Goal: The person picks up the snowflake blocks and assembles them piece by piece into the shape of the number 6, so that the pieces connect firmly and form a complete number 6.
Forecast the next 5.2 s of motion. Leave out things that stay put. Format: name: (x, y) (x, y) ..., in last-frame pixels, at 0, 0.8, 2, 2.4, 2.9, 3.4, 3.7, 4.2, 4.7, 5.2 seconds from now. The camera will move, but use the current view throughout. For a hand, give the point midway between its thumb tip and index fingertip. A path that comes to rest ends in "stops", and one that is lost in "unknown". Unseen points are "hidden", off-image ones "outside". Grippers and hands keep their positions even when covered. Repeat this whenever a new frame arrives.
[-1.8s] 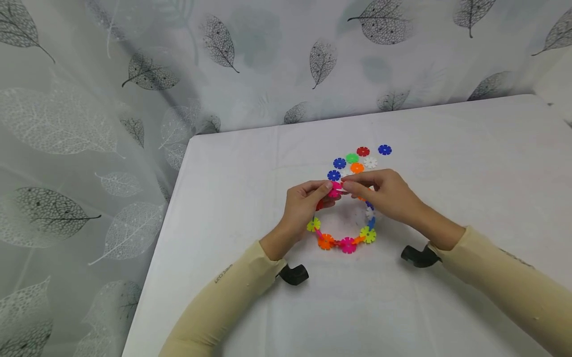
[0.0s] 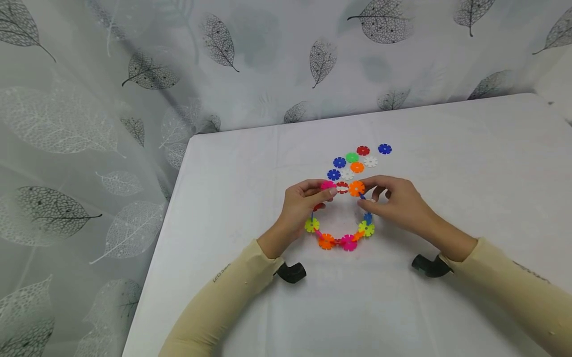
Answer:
multicolored ring of snowflake blocks: (340, 216) (343, 216) (350, 215) (357, 220) (355, 234) (352, 241) stops
left hand: (335, 186) (340, 189) (342, 184) (340, 204) (335, 215) (331, 231) (330, 230) (329, 225) stops
right hand: (363, 195) (361, 196) (366, 193) (372, 199) (376, 215) (378, 232) (376, 232) (368, 184) (355, 175) (345, 187)

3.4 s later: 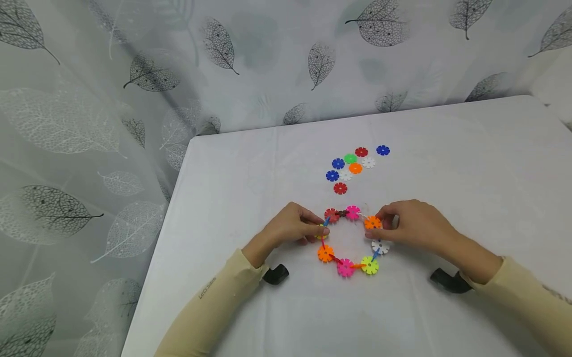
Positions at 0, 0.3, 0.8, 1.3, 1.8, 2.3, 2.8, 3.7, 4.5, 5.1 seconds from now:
red snowflake block: (341, 188) (341, 188) (341, 188) (341, 188) (338, 188) (341, 191) (343, 193) (342, 195) (336, 201) (334, 201)
left hand: (329, 231) (328, 230) (327, 225) (328, 226) (331, 225) (334, 223) (332, 220) (330, 217) stops
right hand: (376, 232) (374, 232) (366, 184) (353, 175) (343, 188) (346, 190) (348, 192) (348, 193) (345, 198) (341, 198)

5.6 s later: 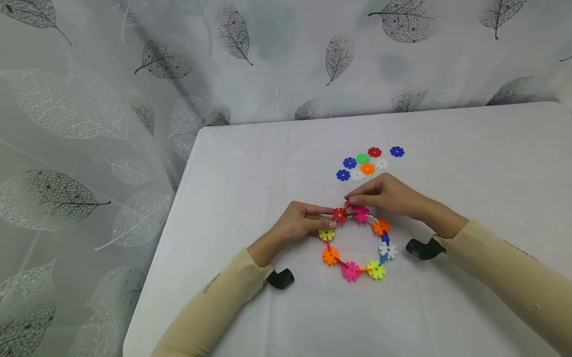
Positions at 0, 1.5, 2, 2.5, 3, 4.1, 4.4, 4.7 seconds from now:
white snowflake block: (382, 164) (382, 164) (382, 164) (382, 163) (384, 169) (351, 193) stops
right hand: (352, 201) (382, 147) (386, 155) (384, 165) (388, 167) (357, 191) stops

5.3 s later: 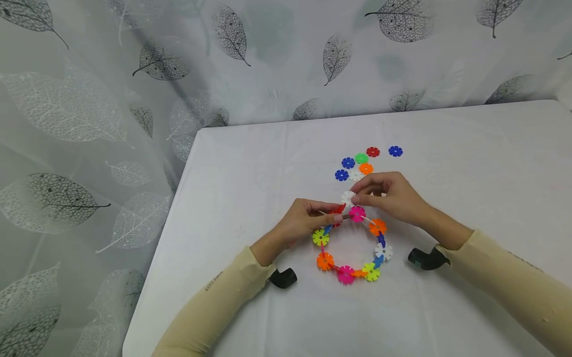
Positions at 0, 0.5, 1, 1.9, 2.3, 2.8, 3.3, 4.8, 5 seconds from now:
orange snowflake block: (366, 169) (366, 169) (366, 169) (366, 169) (365, 168) (367, 169) (365, 175) (347, 192) (346, 193)
right hand: (356, 197) (352, 199) (350, 200) (389, 131) (372, 164) (372, 170) (372, 173) (353, 192) (351, 191)

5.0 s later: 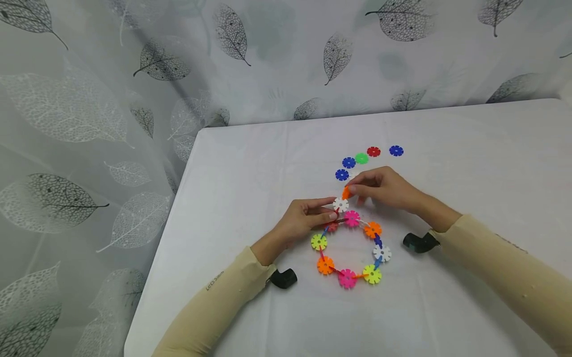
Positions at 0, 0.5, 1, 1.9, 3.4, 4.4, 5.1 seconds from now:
right hand: (351, 191) (349, 191) (348, 195) (349, 196) (346, 195) (362, 159) (362, 181)

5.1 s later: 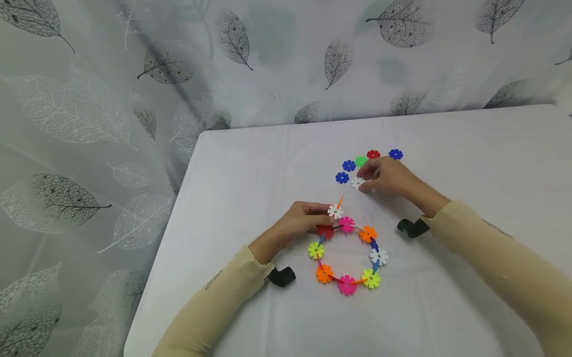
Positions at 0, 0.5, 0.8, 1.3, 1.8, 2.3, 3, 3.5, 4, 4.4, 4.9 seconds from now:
white snowflake block: (357, 183) (352, 190) (348, 190) (346, 193) (346, 194) (344, 195) (345, 195) (346, 197) stops
left hand: (338, 216) (339, 213) (340, 213) (340, 214) (339, 214) (340, 215) (340, 216) (342, 217) (341, 219) (343, 215) (343, 205)
right hand: (362, 183) (356, 188) (354, 188) (353, 190) (352, 193) (351, 195) (352, 193) (352, 196) (351, 199) (351, 193) (353, 191)

